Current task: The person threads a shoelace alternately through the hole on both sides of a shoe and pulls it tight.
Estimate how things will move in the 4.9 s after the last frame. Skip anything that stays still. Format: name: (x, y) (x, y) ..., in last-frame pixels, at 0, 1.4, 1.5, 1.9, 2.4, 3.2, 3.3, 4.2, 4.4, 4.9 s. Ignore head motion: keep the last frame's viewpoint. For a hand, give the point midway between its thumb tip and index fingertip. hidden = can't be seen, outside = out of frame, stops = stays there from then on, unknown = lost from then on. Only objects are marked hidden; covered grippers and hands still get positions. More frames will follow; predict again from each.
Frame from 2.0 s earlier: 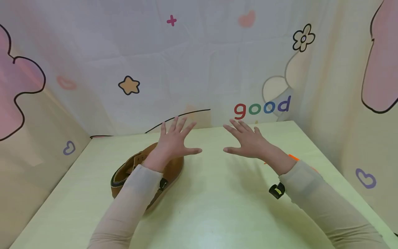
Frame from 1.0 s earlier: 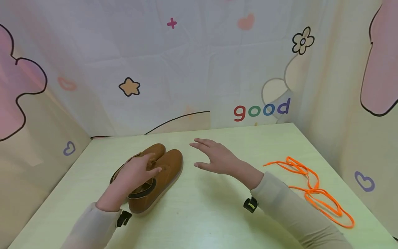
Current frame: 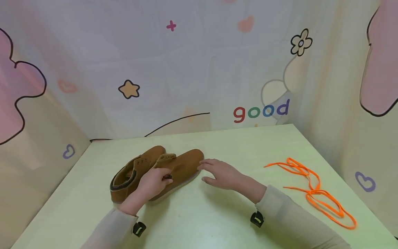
brown shoe: (175, 172) (214, 164) stops
orange shoelace: (328, 207) (328, 207) (323, 206) (320, 204) (270, 180) (251, 196) (251, 197) (249, 192) (250, 187) (232, 180)
left hand: (173, 179) (206, 167) (207, 168) (204, 168) (213, 158) (215, 158) (215, 159) (213, 163) (213, 163) (212, 166)
right hand: (203, 171) (281, 179) (288, 184) (291, 182) (254, 154) (225, 167) (224, 167) (219, 161) (220, 158) (242, 112)

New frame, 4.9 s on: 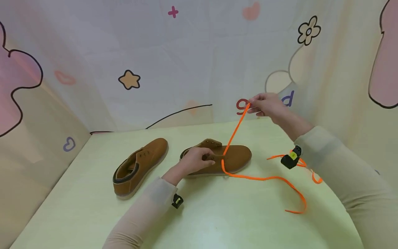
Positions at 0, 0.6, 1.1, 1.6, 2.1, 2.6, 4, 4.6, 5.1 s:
orange shoelace: (239, 176) (233, 151) (230, 156) (232, 156) (231, 157) (229, 163) (228, 160) (218, 151) (219, 150)
left hand: (215, 159) (215, 160) (208, 139) (211, 139) (209, 140) stops
right hand: (247, 105) (309, 75) (255, 131) (230, 148) (224, 150) (221, 151) (217, 145) (252, 76) (278, 67)

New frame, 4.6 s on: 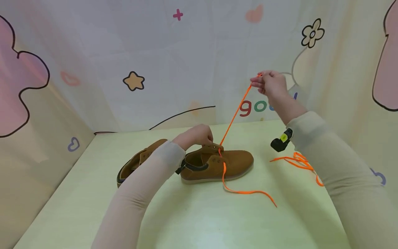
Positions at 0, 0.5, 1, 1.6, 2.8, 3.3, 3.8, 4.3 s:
orange shoelace: (221, 152) (222, 152) (223, 153) (226, 171) (225, 164) (224, 161) stops
left hand: (211, 143) (213, 144) (215, 149) (215, 158) (214, 162) (215, 163) (212, 157) (210, 142)
right hand: (256, 78) (282, 69) (258, 112) (226, 166) (216, 140) (189, 107) unknown

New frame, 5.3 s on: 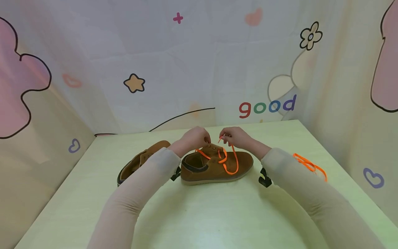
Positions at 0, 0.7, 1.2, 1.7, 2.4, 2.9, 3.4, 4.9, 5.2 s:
left hand: (211, 144) (210, 143) (210, 143) (211, 143) (210, 141) (212, 158) (213, 159) (208, 156) (194, 149)
right hand: (222, 138) (216, 145) (214, 146) (216, 122) (215, 122) (220, 149) (216, 155) (219, 153) (221, 170)

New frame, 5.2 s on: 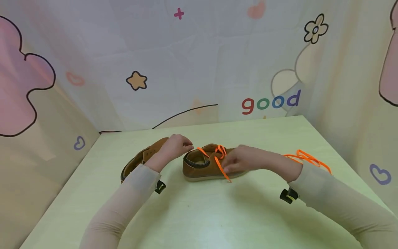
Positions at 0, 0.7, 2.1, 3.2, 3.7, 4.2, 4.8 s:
orange shoelace: (220, 154) (218, 151) (221, 151) (214, 156) (216, 153) (214, 149) (291, 112)
left hand: (196, 147) (195, 151) (210, 141) (209, 142) (207, 144) (208, 145) (199, 151)
right hand: (223, 167) (198, 137) (224, 124) (213, 142) (210, 139) (217, 89) (217, 123)

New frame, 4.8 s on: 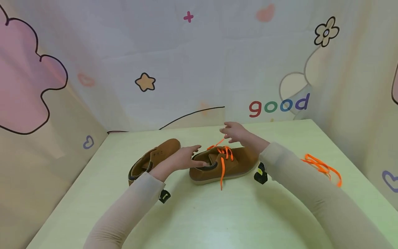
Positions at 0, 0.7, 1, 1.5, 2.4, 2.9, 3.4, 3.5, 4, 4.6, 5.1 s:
brown shoe: (224, 165) (231, 162) (245, 154) (274, 140) (290, 138) stops
brown shoe: (152, 160) (152, 160) (152, 160) (152, 160) (152, 160) (152, 160) (152, 160) (159, 163) (165, 163) (203, 163) (228, 167)
left hand: (206, 153) (211, 159) (227, 153) (259, 142) (274, 138) (222, 146) (152, 159) (149, 161) (158, 164) (194, 164) (214, 166)
right hand: (224, 125) (255, 184) (262, 191) (271, 194) (271, 190) (262, 183) (264, 186) (263, 186) (262, 189) (260, 193) (263, 190)

